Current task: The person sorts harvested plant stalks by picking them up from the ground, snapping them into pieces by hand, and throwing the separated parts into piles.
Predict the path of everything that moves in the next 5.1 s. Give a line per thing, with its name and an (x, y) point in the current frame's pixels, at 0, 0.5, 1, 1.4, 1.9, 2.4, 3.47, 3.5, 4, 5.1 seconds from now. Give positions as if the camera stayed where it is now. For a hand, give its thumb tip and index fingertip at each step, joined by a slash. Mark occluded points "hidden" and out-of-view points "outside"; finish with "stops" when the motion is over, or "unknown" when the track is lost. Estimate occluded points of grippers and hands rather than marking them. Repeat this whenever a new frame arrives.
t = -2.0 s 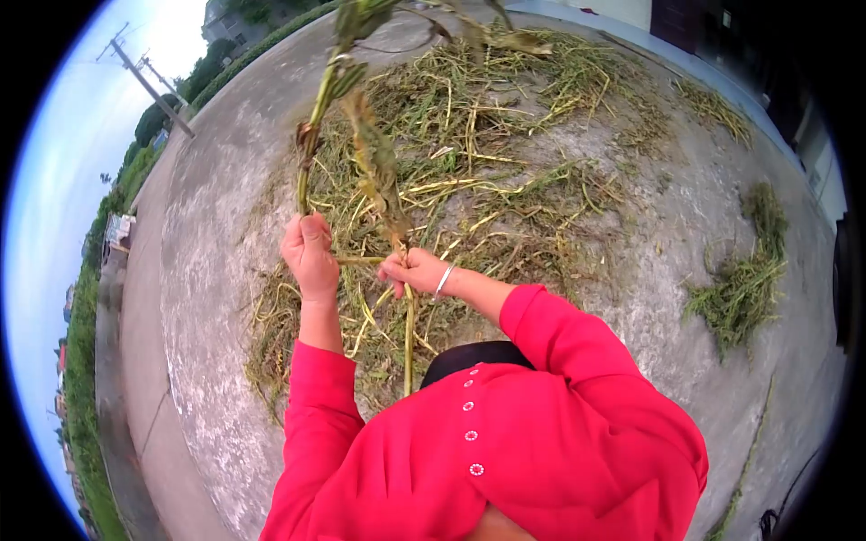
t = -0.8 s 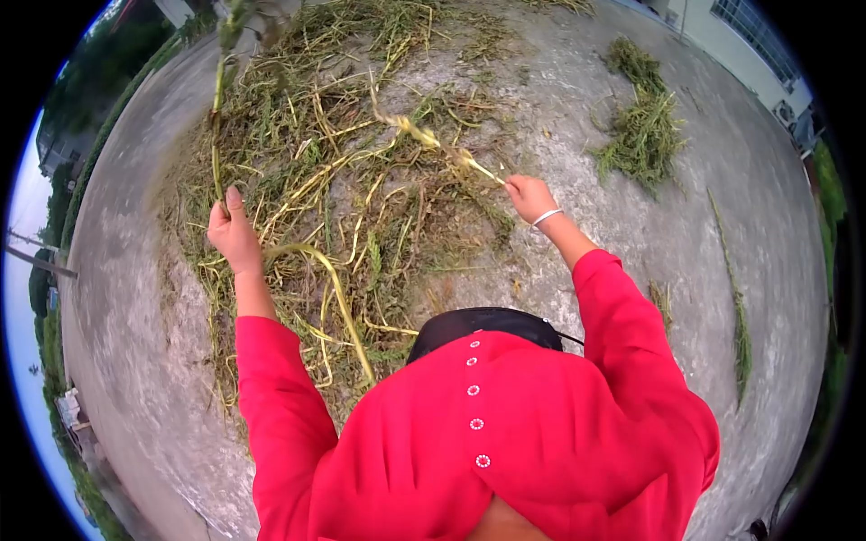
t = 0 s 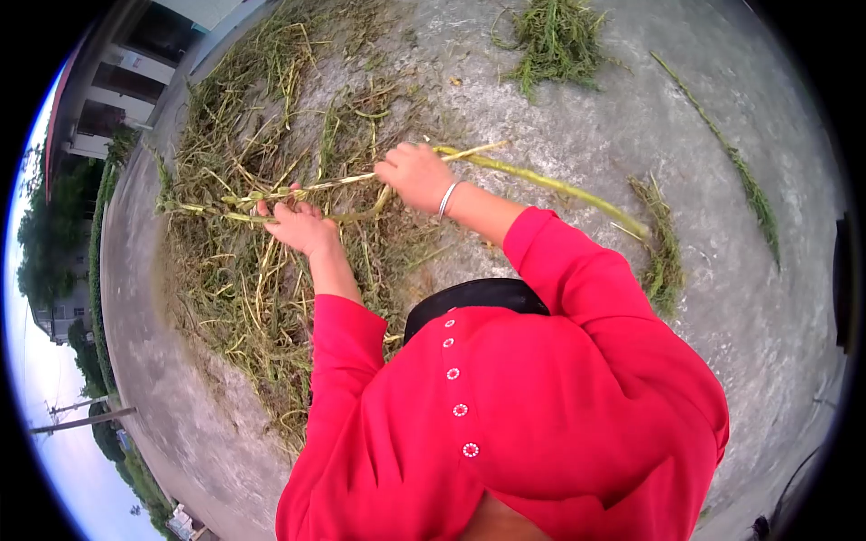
thin yellow stalk with dried leaves: (355, 179) (516, 72) (710, 197) (696, 285) (689, 191) stops
long bent yellow-green stalk with leafy tip: (271, 219) (316, 181) (316, 193) (322, 187) (401, 148) (474, 111) (513, 133) (508, 127) (497, 101) (430, 110)
left hand: (278, 202)/(262, 200) (333, 170)/(352, 167) (335, 183)/(357, 191) (349, 171)/(361, 173) (412, 138)/(437, 153) (417, 126)/(396, 96) (471, 96)/(476, 132) (461, 88)/(475, 125) (429, 64)/(464, 68) (345, 125)/(359, 150)
right hand: (393, 179)/(388, 173) (528, 98)/(525, 97) (686, 233)/(680, 232) (689, 258)/(690, 261) (558, 162)/(545, 136) (545, 139)/(546, 153) (552, 142)/(556, 152) (547, 140)/(551, 150) (534, 122)/(538, 139) (664, 173)/(664, 184)

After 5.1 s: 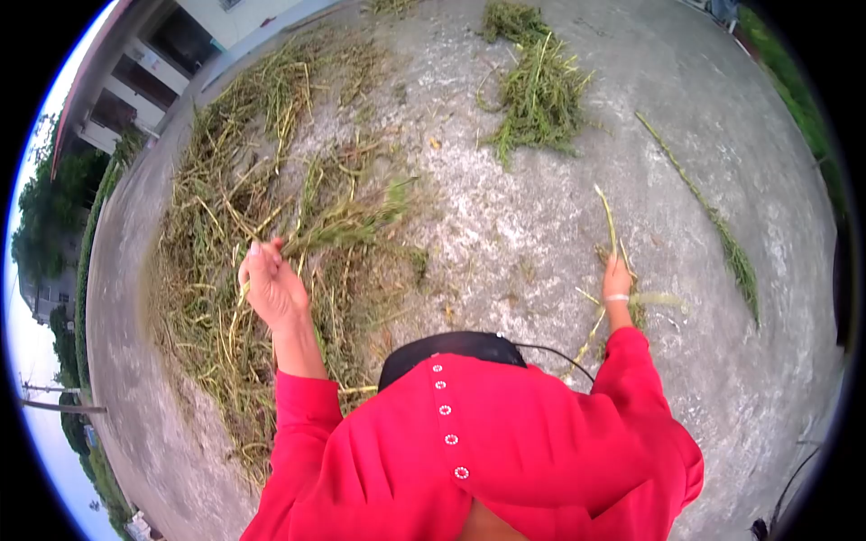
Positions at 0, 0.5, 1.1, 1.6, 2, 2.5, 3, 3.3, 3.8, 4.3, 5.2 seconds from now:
long bent yellow-green stalk with leafy tip: (332, 230) (343, 301) (336, 276) (362, 285) (401, 278) (434, 304) (585, 276) (606, 340) hidden hidden hidden
brown stalk with plump green pods: hidden hidden hidden hidden hidden hidden hidden hidden (314, 330) (314, 330) (274, 357)
left hand: (256, 250)/(266, 271) (259, 287)/(271, 304) (229, 319)/(248, 331) (266, 289)/(283, 315) (354, 274)/(357, 298) (363, 265)/(374, 295) (402, 331)/(394, 317) (345, 413)/(343, 412) (363, 456)/(366, 456) (325, 400)/(329, 401) (282, 364)/(282, 367)
right hand: (611, 257)/(611, 267) (582, 362)/(584, 364) (413, 201)/(401, 184) (406, 289)/(390, 261) (429, 235)/(433, 254) (450, 331)/(442, 295) (590, 319)/(605, 299) (606, 311)/(618, 297) (425, 278)/(431, 281) (449, 337)/(459, 333) (491, 359)/(500, 363)

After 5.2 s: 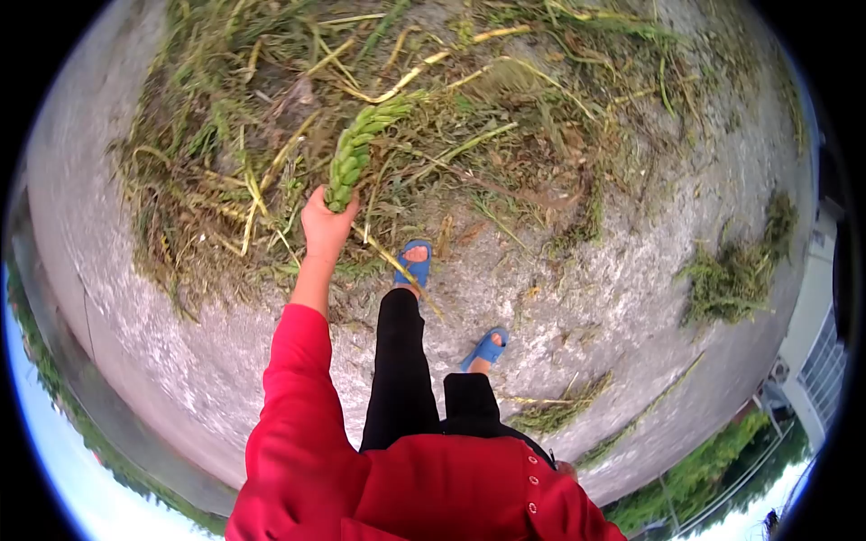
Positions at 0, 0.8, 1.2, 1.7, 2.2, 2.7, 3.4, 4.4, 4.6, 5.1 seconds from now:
brown stalk with plump green pods: (352, 156) hidden hidden hidden outside outside outside (606, 524) (620, 534) (644, 474)
right hand: (553, 463)/(550, 464) (611, 475)/(639, 449) (690, 520)/(711, 529) (706, 522)/(726, 523) outside outside (659, 486)/(658, 482) (758, 519)/(755, 517) (743, 512)/(757, 495) (626, 507)/(637, 499)

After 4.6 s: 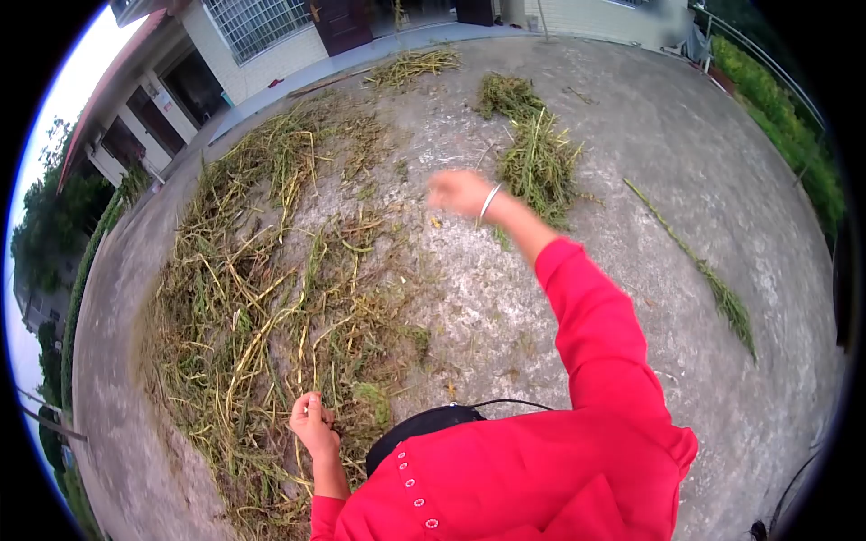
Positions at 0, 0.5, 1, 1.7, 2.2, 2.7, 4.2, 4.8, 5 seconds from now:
brown stalk with plump green pods: (360, 406) (476, 350) (642, 360) (677, 391) (641, 408) hidden hidden hidden hidden
long curved green stalk with feathery top: hidden hidden hidden hidden (375, 423) (375, 423) (290, 428) (285, 413) (295, 418)
left hand: (311, 396)/(317, 394) (502, 381)/(491, 342) (417, 421)/(416, 416) (408, 449)/(413, 443) (386, 495)/(384, 496) (394, 490)/(395, 493) (259, 414)/(275, 419) (229, 396)/(243, 405) (253, 386)/(269, 395)
right hand: (429, 203)/(431, 185) (463, 382)/(465, 367) (659, 366)/(652, 363) (698, 381)/(696, 380) (663, 323)/(671, 308) (512, 419)/(512, 414) (350, 413)/(341, 391) (388, 321)/(371, 347) (366, 297)/(370, 327)

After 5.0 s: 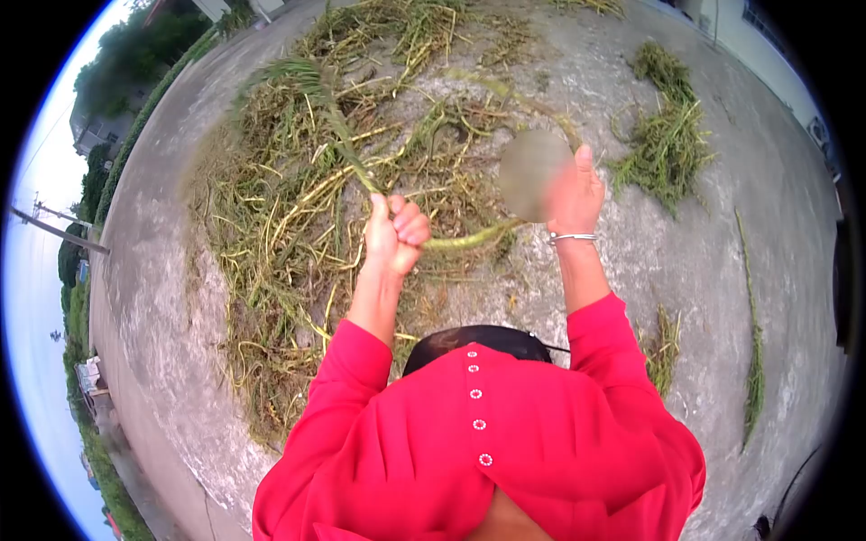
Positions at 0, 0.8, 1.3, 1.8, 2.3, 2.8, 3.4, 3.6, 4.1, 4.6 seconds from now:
long curved green stalk with feathery top: (436, 243) (391, 209) (397, 158) (431, 144) (409, 198) (499, 164) (672, 300) (680, 330) (655, 381) (655, 381)
left hand: (374, 194)/(396, 209) (336, 190)/(357, 194) (407, 190)/(406, 209) (400, 196)/(396, 221) (382, 253)/(388, 273) (477, 236)/(482, 258) (594, 293)/(582, 306) (609, 293)/(605, 288) (468, 328)/(463, 321) (394, 380)/(396, 385)
right hand: (584, 148)/(568, 180) (472, 238)/(476, 265) (474, 203)/(473, 231) (675, 352)/(656, 367) (630, 376)/(629, 378) (596, 155)/(583, 160) (678, 302)/(701, 291) (677, 342)/(689, 341) (688, 387)/(707, 385) (563, 323)/(566, 319)

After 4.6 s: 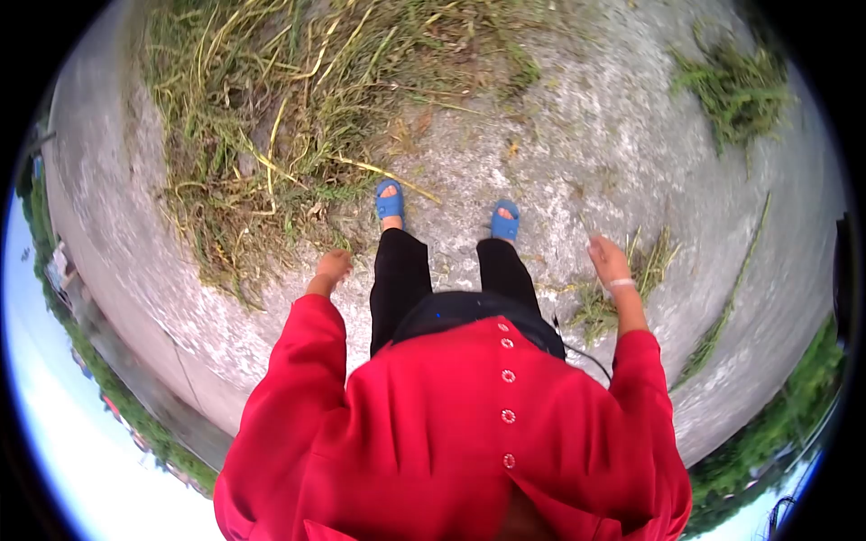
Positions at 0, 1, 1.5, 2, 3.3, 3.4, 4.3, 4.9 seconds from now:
thick yellow branched stalk: (277, 128) (250, 148) (225, 200) (550, 94) (209, 224) (224, 223) (364, 361) (313, 42)
left hand: (349, 252)/(352, 258) (310, 176)/(309, 171) (327, 164)/(332, 145) (522, 157)/outside unknown
right hand: (590, 249)/(593, 241) (534, 281)/(541, 288) (379, 232)/(366, 200) (623, 57)/(561, 45) (355, 194)/(373, 132) (373, 195)/(381, 156) (552, 200)/(564, 210) (534, 11)/(560, 18)

